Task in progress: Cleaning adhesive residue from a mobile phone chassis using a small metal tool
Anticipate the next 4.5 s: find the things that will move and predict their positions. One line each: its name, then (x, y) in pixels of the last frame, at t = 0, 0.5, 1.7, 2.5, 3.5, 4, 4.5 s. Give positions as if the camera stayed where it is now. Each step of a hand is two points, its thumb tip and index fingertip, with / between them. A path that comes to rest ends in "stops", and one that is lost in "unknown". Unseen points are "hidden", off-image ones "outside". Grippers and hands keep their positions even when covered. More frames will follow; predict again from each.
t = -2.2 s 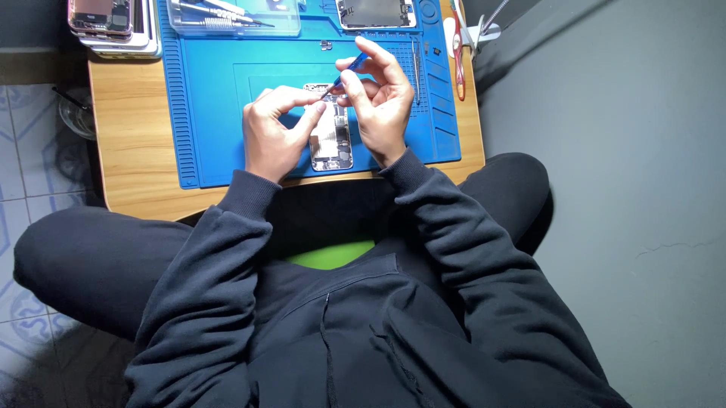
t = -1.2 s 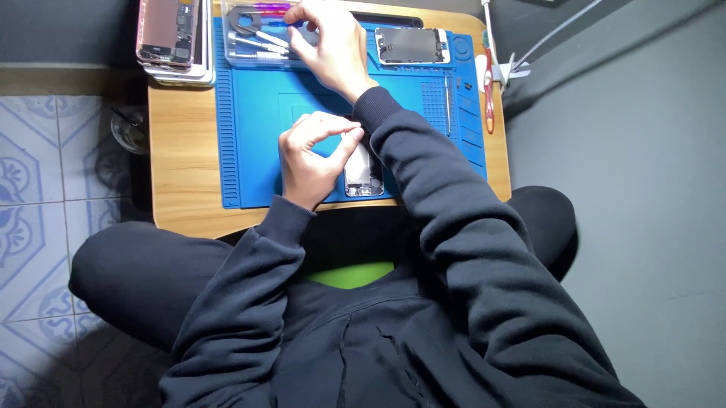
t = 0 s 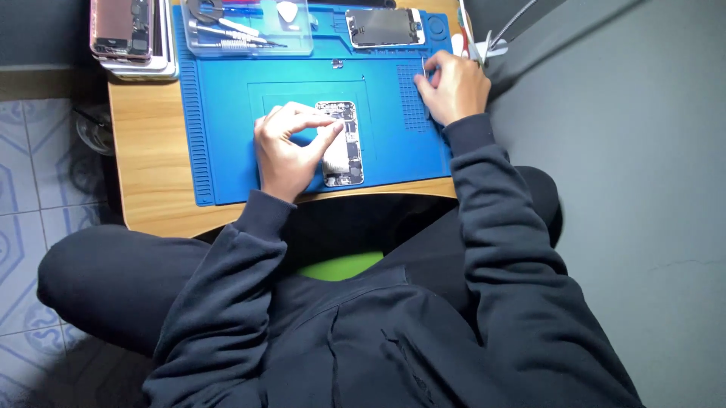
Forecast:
metal tweezers: (425, 70) (419, 111) (385, 105) (381, 101) (382, 99) (331, 76) (320, 81)
left hand: (339, 127)/(332, 130) (329, 121)/(330, 119) (334, 128)/(333, 131) (338, 131)/(336, 134) (339, 135)/(332, 128) (341, 156)/(322, 120) (340, 157)/(320, 120)
right hand: (424, 76)/(430, 75) (420, 82)/(412, 88) (358, 111)/(349, 114) (354, 114)/(347, 115) (354, 111)/(348, 118) (312, 85)/(311, 78) (303, 89)/(302, 82)

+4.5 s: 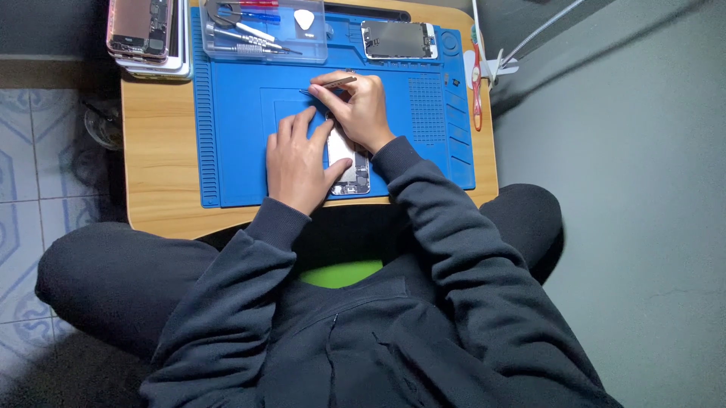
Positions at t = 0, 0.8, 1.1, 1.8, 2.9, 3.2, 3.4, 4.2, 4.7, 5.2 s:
blue-handled screwdriver: (263, 17) (263, 17) (263, 17) (263, 17) (263, 17) (263, 17) (263, 17) (263, 17) (249, 12) (294, 21)
metal tweezers: (332, 84) (335, 82) (335, 84) (344, 80) (450, 91) hidden hidden hidden (432, 100) (432, 100)
left hand: (345, 159)/(327, 121) (346, 159)/(327, 121) (345, 158)/(327, 121) (346, 160)/(328, 121) (335, 144)/(336, 120) (338, 144)/(334, 119) (338, 144)/(332, 119) (338, 150)/(331, 122) stops
right hand: (312, 89)/(312, 82) (314, 88)/(314, 81) (315, 89)/(314, 81) (321, 85)/(321, 76) (449, 89)/(449, 78) (440, 95)/(437, 80) (433, 101)/(431, 80) (371, 66)/(369, 61) (264, 17)/(267, 4) (300, 29)/(302, 19)

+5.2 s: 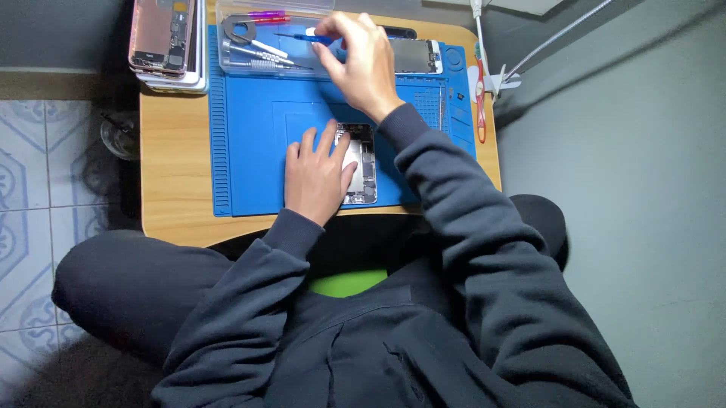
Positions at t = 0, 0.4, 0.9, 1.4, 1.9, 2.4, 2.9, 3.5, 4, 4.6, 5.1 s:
blue-handled screwdriver: (314, 39) (399, 99) (389, 104) (357, 111) (354, 114) stops
right hand: (318, 45)/(321, 36) (394, 102)/(401, 78) (386, 115)/(395, 87) (350, 127)/(365, 98) (348, 126)/(361, 100) (348, 128)/(360, 102) (346, 122)/(354, 113) (347, 121)/(354, 119) (343, 119)/(345, 110) (353, 117)/(346, 99) (347, 120)/(342, 104)

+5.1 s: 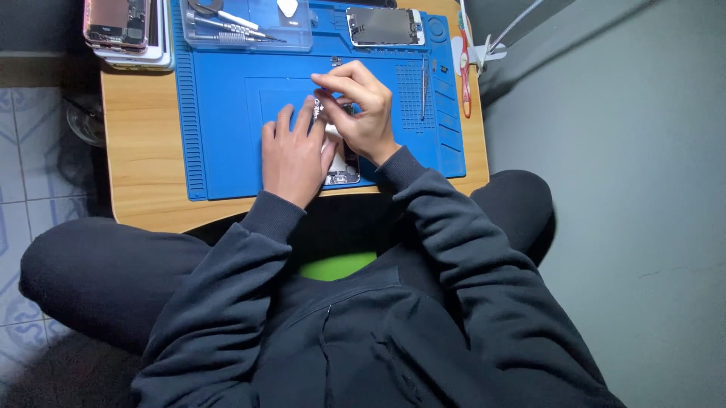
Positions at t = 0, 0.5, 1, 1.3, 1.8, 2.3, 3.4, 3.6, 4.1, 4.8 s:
blue-handled screwdriver: (319, 90) (320, 86) (320, 88) (320, 87) (325, 88) (333, 86) (365, 89) (364, 91) (357, 53) (242, 7)
left hand: (330, 139)/(318, 117) (329, 140)/(319, 112) (327, 140)/(319, 113) (329, 139)/(319, 111) (328, 141)/(319, 111) (330, 141)/(319, 109) (332, 127)/(332, 122) stops
right hand: (319, 96)/(312, 78) (321, 96)/(314, 70) (321, 98)/(312, 73) (323, 97)/(316, 69) (324, 100)/(320, 69) (333, 92)/(338, 59) (358, 99)/(378, 64) (357, 102)/(376, 66) (350, 60)/(357, 49) (248, 13)/(245, 6)

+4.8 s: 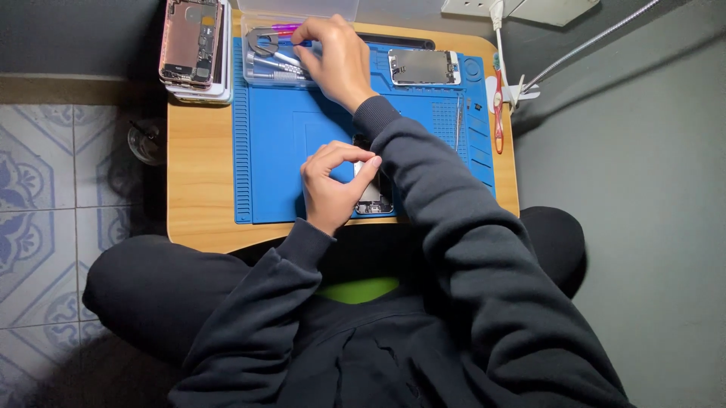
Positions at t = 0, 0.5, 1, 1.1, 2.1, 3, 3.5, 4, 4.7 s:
metal tweezers: (459, 122) (459, 122) (463, 122) (462, 120) (437, 118) (453, 124) (440, 135) (438, 138) (435, 139)
left hand: (374, 162)/(371, 162) (377, 165)/(375, 164) (382, 166)/(384, 167) stops
right hand: (301, 48)/(300, 42) (373, 56)/(373, 57) (456, 123)/(462, 118) (458, 127)/(460, 118) (434, 126)/(431, 118) (426, 130)/(416, 139) (413, 149)/(407, 154) stops

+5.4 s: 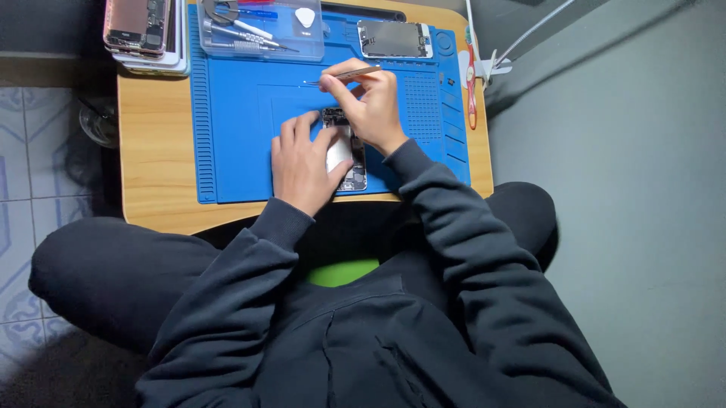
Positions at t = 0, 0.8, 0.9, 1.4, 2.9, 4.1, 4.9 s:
metal tweezers: (348, 75) (317, 76) (318, 76) (320, 75) (366, 124) (323, 90) (324, 82)
small metal bracket: hidden hidden hidden hidden (340, 116) (293, 85) (292, 85)
right hand: (325, 81)/(321, 79) (297, 82)/(296, 76) (296, 83)/(296, 76) (300, 81)/(298, 75) (351, 118)/(347, 119) (306, 90)/(303, 85) (306, 86)/(303, 81)

